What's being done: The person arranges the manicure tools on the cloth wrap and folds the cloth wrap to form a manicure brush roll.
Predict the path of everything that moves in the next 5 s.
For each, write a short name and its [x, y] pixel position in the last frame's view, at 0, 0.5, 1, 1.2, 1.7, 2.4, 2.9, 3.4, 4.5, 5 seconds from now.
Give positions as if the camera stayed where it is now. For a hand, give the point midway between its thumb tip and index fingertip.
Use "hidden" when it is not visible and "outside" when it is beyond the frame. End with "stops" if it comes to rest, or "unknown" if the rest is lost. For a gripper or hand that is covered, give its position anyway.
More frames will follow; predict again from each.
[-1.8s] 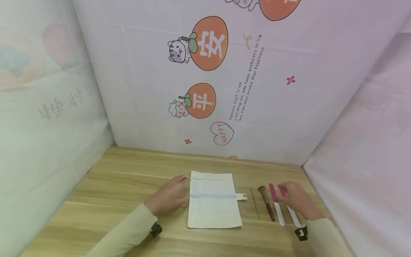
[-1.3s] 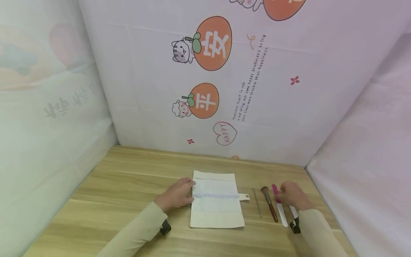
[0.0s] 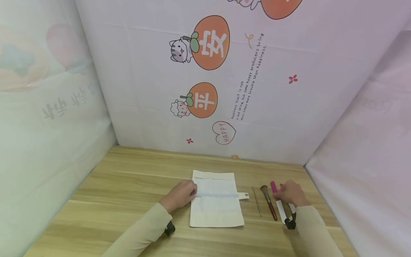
pink and white nail file: [279, 202] [280, 193] [262, 183] [250, 182] [222, 175] [202, 169] [199, 174] [198, 184] [198, 191] [197, 196]
right hand: [281, 197] [282, 188] [264, 177] [252, 175] [225, 169] [206, 164] [205, 169] [202, 178] stops

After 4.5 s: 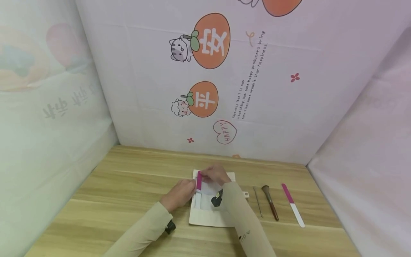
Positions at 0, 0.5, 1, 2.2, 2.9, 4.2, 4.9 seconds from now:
pink and white nail file: [198, 191] [198, 196] [198, 198] stops
pink and white nail file: [293, 205] [293, 205] [293, 205] [293, 205] [293, 205] [292, 202] [264, 187]
left hand: [199, 190] [199, 189] [199, 190] [209, 194] stops
right hand: [205, 175] [205, 178] [205, 179] [292, 191] [293, 198] [292, 197] [265, 181]

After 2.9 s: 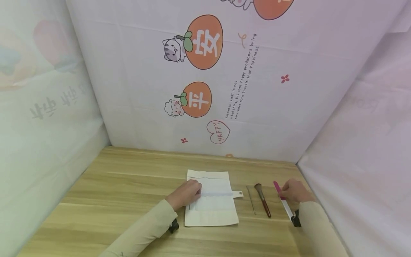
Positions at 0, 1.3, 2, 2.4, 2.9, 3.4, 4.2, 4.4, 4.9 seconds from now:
pink and white nail file: [284, 201] [283, 199] [257, 184] [235, 174] [208, 168] [205, 169] [202, 174] [201, 178] [202, 186]
right hand: [284, 196] [283, 194] [258, 179] [235, 168] [210, 161] [210, 162] [205, 167] [205, 171] [206, 181]

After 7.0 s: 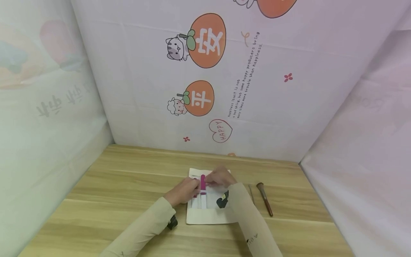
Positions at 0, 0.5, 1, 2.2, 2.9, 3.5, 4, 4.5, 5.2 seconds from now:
brown-handled makeup brush: [265, 199] [265, 199] hidden [266, 199] [265, 199] [262, 191] [249, 181] [229, 171] [214, 171]
left hand: [203, 192] [203, 192] [208, 192] [213, 194] [212, 193] stops
right hand: [209, 180] [212, 181] [241, 179] [266, 188] [265, 190] [265, 181] [252, 171] [232, 162] [218, 162]

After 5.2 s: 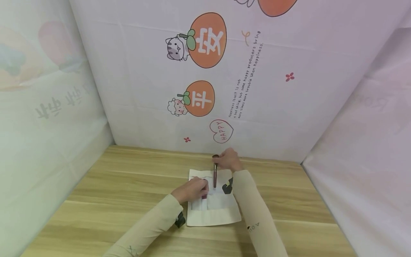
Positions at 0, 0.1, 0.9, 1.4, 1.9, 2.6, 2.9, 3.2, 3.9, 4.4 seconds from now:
brown-handled makeup brush: [215, 171] [214, 171] [210, 181] [210, 188] [210, 193] [210, 194] [210, 195] [211, 196] [211, 200] [211, 200]
left hand: [210, 192] [210, 192] [210, 192] [210, 192] [210, 192] [210, 191] [211, 191] [211, 191] [214, 192] [220, 194]
right hand: [219, 163] [219, 164] [214, 171] [214, 178] [215, 185] [214, 182] [214, 184] [213, 186] [232, 179] [257, 187]

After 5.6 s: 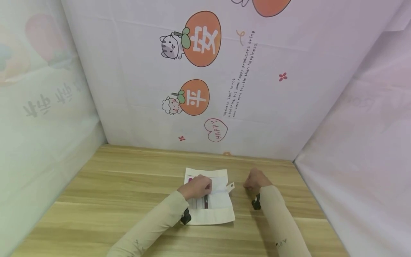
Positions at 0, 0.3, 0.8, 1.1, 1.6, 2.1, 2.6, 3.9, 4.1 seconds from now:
thin metal cuticle pusher: [249, 198] [250, 197] [242, 184] [232, 173] [216, 170] [211, 174] [211, 183] [213, 197] [213, 198]
right hand: [252, 188] [253, 185] [247, 170] [237, 162] [221, 156] [217, 161] [217, 169] [218, 184] [218, 185]

